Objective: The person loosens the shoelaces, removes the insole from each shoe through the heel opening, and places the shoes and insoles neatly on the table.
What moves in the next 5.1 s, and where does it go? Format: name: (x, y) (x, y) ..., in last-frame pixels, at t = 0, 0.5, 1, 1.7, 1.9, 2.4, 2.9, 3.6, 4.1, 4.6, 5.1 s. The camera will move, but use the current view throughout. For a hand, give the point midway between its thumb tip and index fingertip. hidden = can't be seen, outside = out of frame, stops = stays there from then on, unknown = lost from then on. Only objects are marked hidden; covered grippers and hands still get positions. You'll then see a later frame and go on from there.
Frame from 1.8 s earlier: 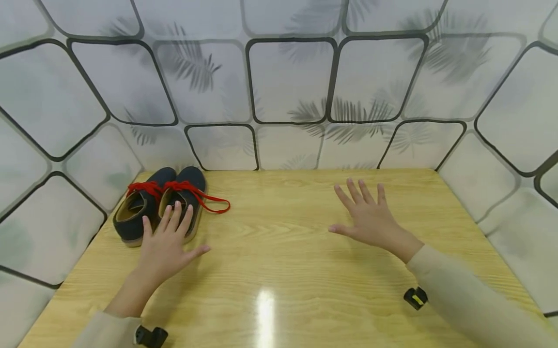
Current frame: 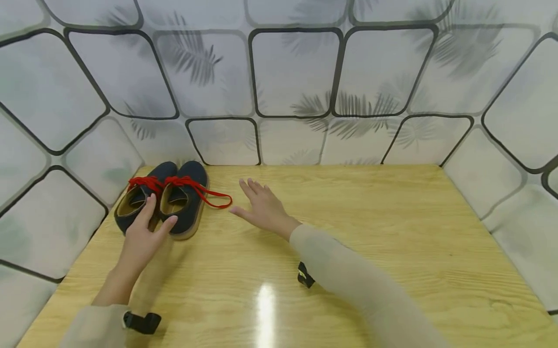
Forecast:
navy shoe with red laces: (185, 198) (185, 198) (185, 198) (191, 196) (193, 196) (195, 196) (201, 197) (206, 199) (219, 203) (226, 205) (237, 208)
red shoelace: (185, 182) (185, 182) (186, 182) (191, 180) (192, 180) (194, 179) (200, 181) (206, 183) (219, 185) (226, 187) (237, 190)
left hand: (165, 206) (151, 204) (166, 203) (175, 206) (179, 204) (181, 205) (187, 204) (190, 208) (201, 211) (209, 213) (220, 216)
right hand: (236, 194) (216, 196) (200, 199) (206, 201) (206, 198) (205, 200) (212, 203) (218, 205) (228, 209) (236, 213) (247, 217)

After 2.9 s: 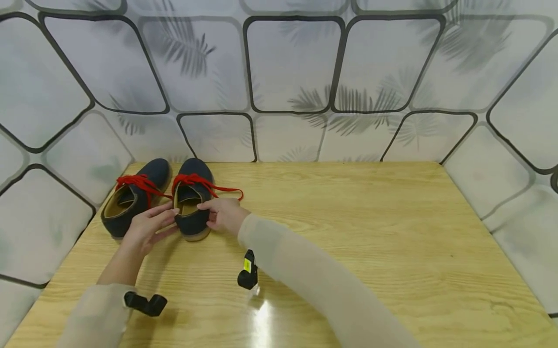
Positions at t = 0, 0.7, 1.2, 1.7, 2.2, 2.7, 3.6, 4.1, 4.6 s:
navy shoe with red laces: (193, 198) (199, 200) (212, 204) (221, 206) (232, 209) (246, 213) (265, 219) (278, 222) (290, 227)
red shoelace: (193, 180) (199, 182) (212, 185) (221, 187) (232, 190) (246, 194) (265, 200) (279, 203) (290, 208)
left hand: (178, 205) (182, 210) (193, 212) (202, 214) (214, 218) (229, 223) (251, 229) (265, 234) (277, 240)
right hand: (205, 203) (212, 205) (222, 210) (231, 214) (242, 219) (257, 225) (278, 232) (293, 236) (303, 242)

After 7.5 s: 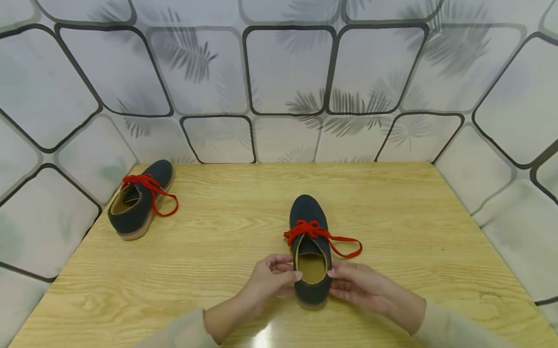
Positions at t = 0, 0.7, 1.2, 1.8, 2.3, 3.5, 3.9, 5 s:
left hand: (297, 268) (292, 272) (292, 262) (289, 246) (286, 235) (290, 245) (287, 236) (272, 233)
right hand: (324, 267) (333, 265) (334, 262) (337, 248) (335, 234) (335, 225) (330, 222) (363, 219)

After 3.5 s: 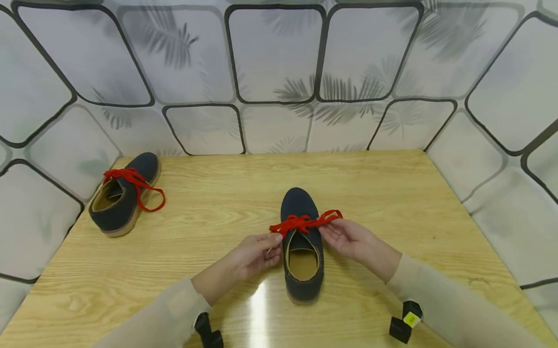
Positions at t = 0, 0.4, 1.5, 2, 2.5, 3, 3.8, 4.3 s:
left hand: (281, 239) (277, 231) (262, 227) (259, 224) (268, 228) (259, 213) (248, 212) (257, 211)
right hand: (326, 217) (322, 215) (354, 211) (370, 209) (348, 215) (361, 205) (370, 203) (367, 203)

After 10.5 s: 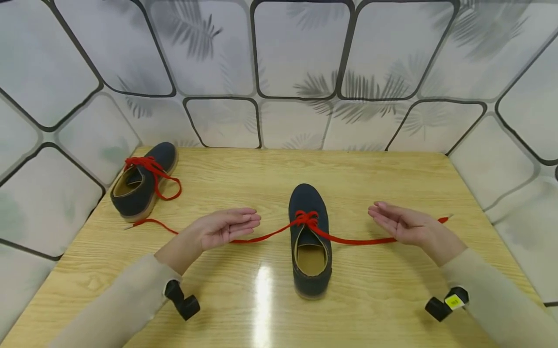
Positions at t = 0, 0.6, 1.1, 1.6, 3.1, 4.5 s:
left hand: (251, 213) (281, 221) (294, 218) (304, 226) (293, 221) (277, 198)
right hand: (379, 203) (335, 213) (316, 216) (311, 229) (319, 218) (348, 184)

